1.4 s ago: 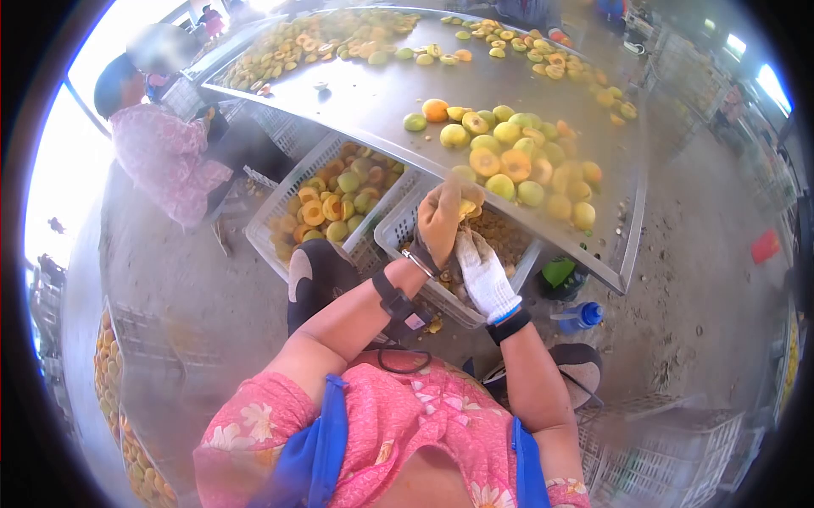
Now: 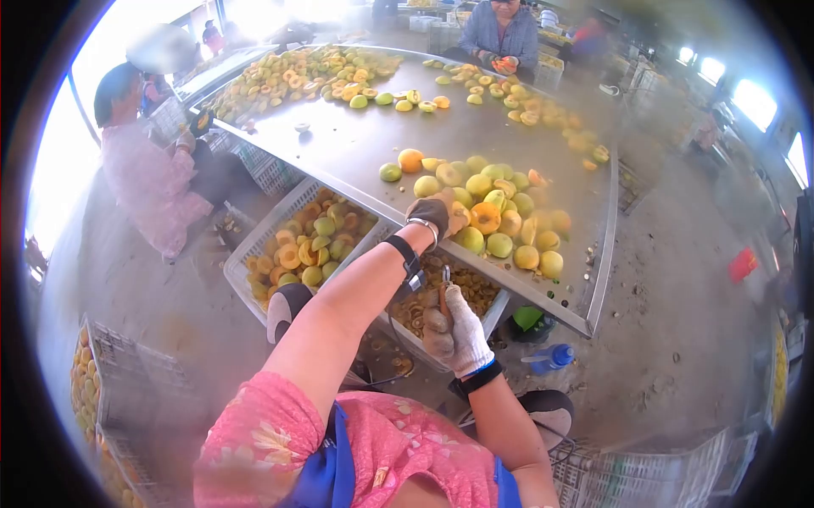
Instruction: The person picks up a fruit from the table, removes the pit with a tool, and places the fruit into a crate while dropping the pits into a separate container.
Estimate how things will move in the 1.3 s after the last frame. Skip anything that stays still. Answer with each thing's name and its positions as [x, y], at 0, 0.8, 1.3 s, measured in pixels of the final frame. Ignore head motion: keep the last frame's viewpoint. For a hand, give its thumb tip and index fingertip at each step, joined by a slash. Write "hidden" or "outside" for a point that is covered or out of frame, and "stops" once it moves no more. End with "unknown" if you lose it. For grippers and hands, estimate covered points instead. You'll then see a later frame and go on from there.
yellow peach half: [458, 216] [447, 257] [451, 264]
metal pitting tool: [445, 287] [457, 276] [451, 278]
left hand: [464, 220]/[449, 195] [440, 239]/[457, 235] [440, 242]/[456, 242]
right hand: [455, 284]/[434, 302] [452, 285]/[449, 277] [446, 287]/[440, 284]

